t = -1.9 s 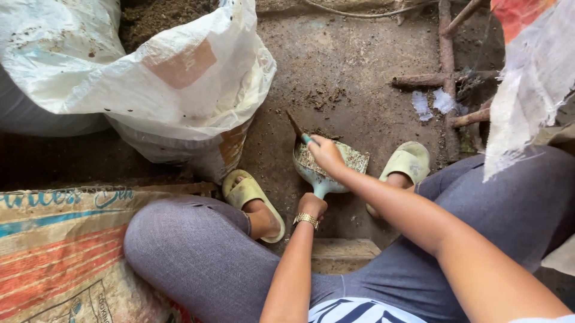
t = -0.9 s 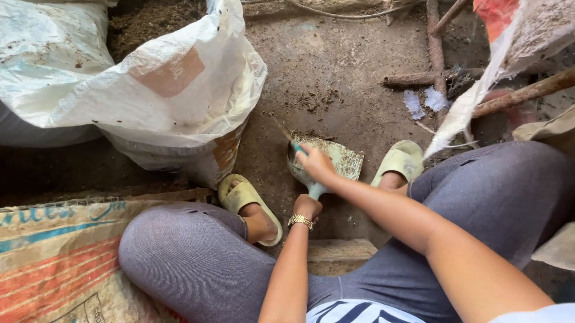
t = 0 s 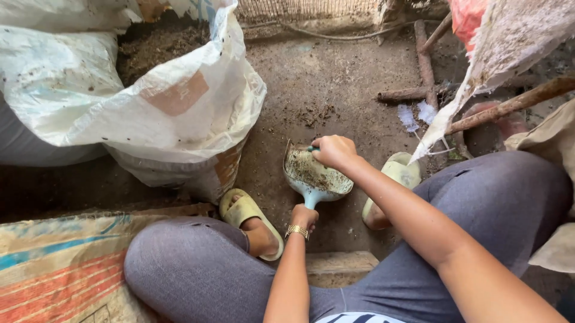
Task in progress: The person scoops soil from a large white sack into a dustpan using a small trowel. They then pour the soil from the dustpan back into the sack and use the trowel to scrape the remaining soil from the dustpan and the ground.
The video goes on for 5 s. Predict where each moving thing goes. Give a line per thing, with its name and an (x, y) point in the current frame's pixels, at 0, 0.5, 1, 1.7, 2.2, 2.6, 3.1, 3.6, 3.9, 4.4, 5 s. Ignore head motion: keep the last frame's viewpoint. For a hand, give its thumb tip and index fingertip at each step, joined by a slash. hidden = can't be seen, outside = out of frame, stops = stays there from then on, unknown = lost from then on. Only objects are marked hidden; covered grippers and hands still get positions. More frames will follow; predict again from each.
light blue plastic dustpan: (315, 177) (315, 176) (317, 179) (317, 176) (302, 162) (282, 115) (285, 101) (280, 87) (280, 83) (272, 80) (271, 75)
teal-handled metal trowel: (307, 149) (309, 157) (309, 155) (313, 154) (337, 131) (331, 185) (323, 182) (322, 165) (312, 146) (302, 165) (292, 154)
left hand: (315, 219)/(314, 216) (318, 217)/(318, 216) (320, 219)/(320, 218) (320, 218)/(318, 214) (294, 204)/(290, 200) (261, 151)/(263, 152) (265, 132)/(265, 135) (260, 121)/(262, 126) (262, 117)/(263, 121) (256, 116)/(258, 120) (252, 113)/(254, 115)
right hand: (312, 155)/(313, 151) (312, 171)/(317, 170) (317, 164)/(320, 164) (320, 160)/(324, 157) (347, 136)/(348, 134) (337, 198)/(338, 190) (324, 207)/(328, 192) (324, 186)/(327, 174) (313, 168)/(315, 156) (304, 191)/(305, 178) (291, 179)/(292, 166)

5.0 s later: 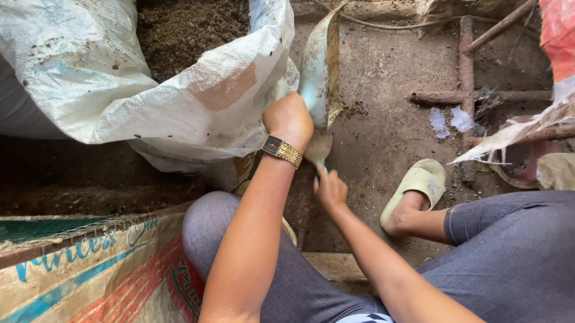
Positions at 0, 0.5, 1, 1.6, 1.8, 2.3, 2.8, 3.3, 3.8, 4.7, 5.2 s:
light blue plastic dustpan: (321, 70) (318, 67) (313, 84) (325, 104) (328, 122) (329, 127) (318, 127) (303, 138) (310, 132) stops
teal-handled metal trowel: (319, 153) (316, 157) (363, 141) (439, 98) (440, 118) (410, 162) (404, 170) (415, 182) (445, 140) (505, 105) (464, 145)
narrow pale blue paper scrap: (438, 123) (438, 123) (438, 123) (438, 123) (438, 123) (438, 123) (438, 123) (438, 123) (449, 116) (495, 104) (496, 104)
wide pale blue paper scrap: (462, 119) (462, 119) (462, 119) (462, 119) (462, 119) (462, 119) (462, 119) (462, 119) (470, 118) (489, 115) (504, 113)
left hand: (295, 111)/(294, 112) (293, 110)/(291, 110) (288, 114)/(287, 117) (303, 143)/(303, 140) (293, 157)/(298, 154) (289, 158)/(290, 148) (282, 158)/(287, 156) (271, 151)/(273, 155) (281, 149)/(284, 156) stops
right hand: (316, 179)/(318, 165) (316, 183)/(317, 169) (371, 147)/(373, 136) (459, 107)/(503, 81) (459, 120)/(456, 107) (420, 188)/(427, 172) (405, 203)/(415, 194) (423, 218)/(429, 217) (452, 163)/(460, 159) (505, 132)/(503, 130) (472, 157)/(468, 159)

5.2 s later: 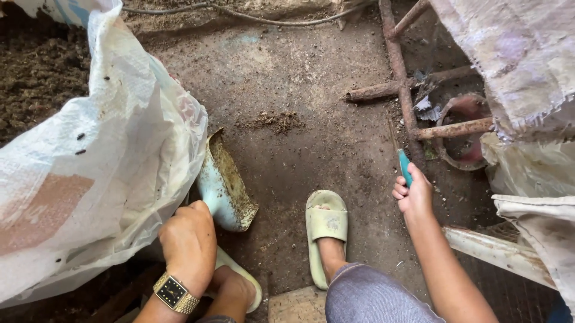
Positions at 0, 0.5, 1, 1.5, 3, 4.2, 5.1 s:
teal-handled metal trowel: (400, 151) (382, 140) (411, 131) (404, 130) (359, 151) (431, 192) (424, 190)
right hand: (410, 164)/(407, 165) (386, 153)/(396, 140) (422, 108)/(432, 118) (403, 112)/(414, 114) (348, 159)/(354, 155) (427, 192)/(437, 198) (422, 197)/(427, 204)

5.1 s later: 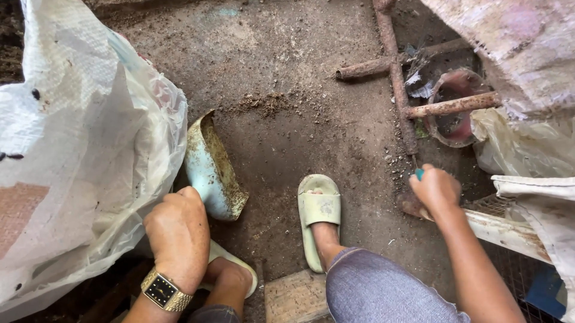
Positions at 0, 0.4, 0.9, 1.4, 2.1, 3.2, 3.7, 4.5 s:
teal-handled metal trowel: (417, 168) (379, 169) (397, 170) (396, 169) (383, 169) (401, 191) (399, 208) (363, 155)
right hand: (416, 175)/(420, 181) (366, 180)/(377, 181) (398, 180)/(405, 176) (390, 174)/(396, 169) (385, 159)/(385, 160) (421, 198)/(430, 199) (404, 220)/(395, 206) (386, 158)/(377, 146)

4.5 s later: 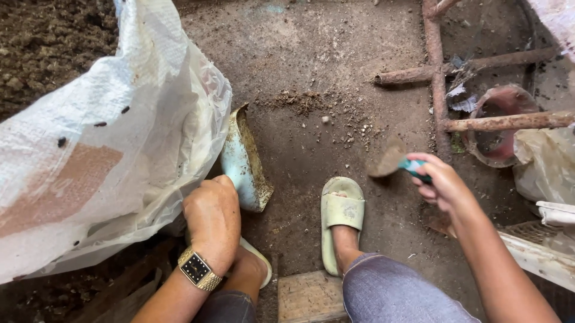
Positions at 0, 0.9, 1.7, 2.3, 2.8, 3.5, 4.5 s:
teal-handled metal trowel: (394, 162) (389, 178) (397, 174) (380, 161) (346, 135) (366, 142) (385, 132)
left hand: (213, 197)/(215, 195) (215, 196)/(218, 194) (212, 189)/(216, 194) (216, 185)/(215, 194) (220, 183)/(220, 192) (217, 186)/(218, 194) (214, 187)/(218, 194)
right hand: (418, 168)/(410, 155) (422, 201)/(420, 188) (423, 193)/(425, 186) (408, 183)/(408, 173) (373, 161)/(370, 155) (391, 173)/(392, 164) (408, 156)/(409, 150)

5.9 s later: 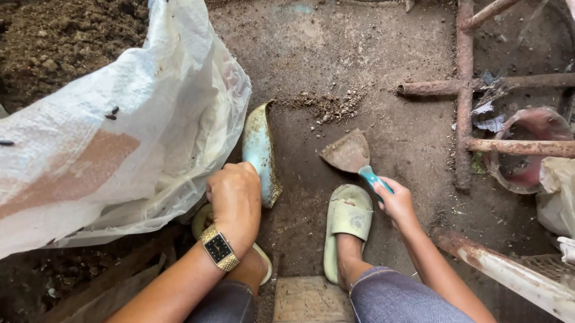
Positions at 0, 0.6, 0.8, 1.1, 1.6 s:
light blue plastic dustpan: (261, 153) (256, 155) (253, 157) (263, 147) (264, 100)
teal-handled metal trowel: (352, 157) (331, 153) (329, 161) (315, 160) (321, 189)
left hand: (231, 182)/(234, 183) (230, 183)/(233, 185) (229, 182)/(230, 183) (239, 178)/(239, 182) (241, 165)/(227, 151)
right hand: (374, 182)/(376, 175) (353, 180)/(355, 175) (353, 192)/(355, 183) (340, 182)/(343, 173) (347, 219)/(345, 200)

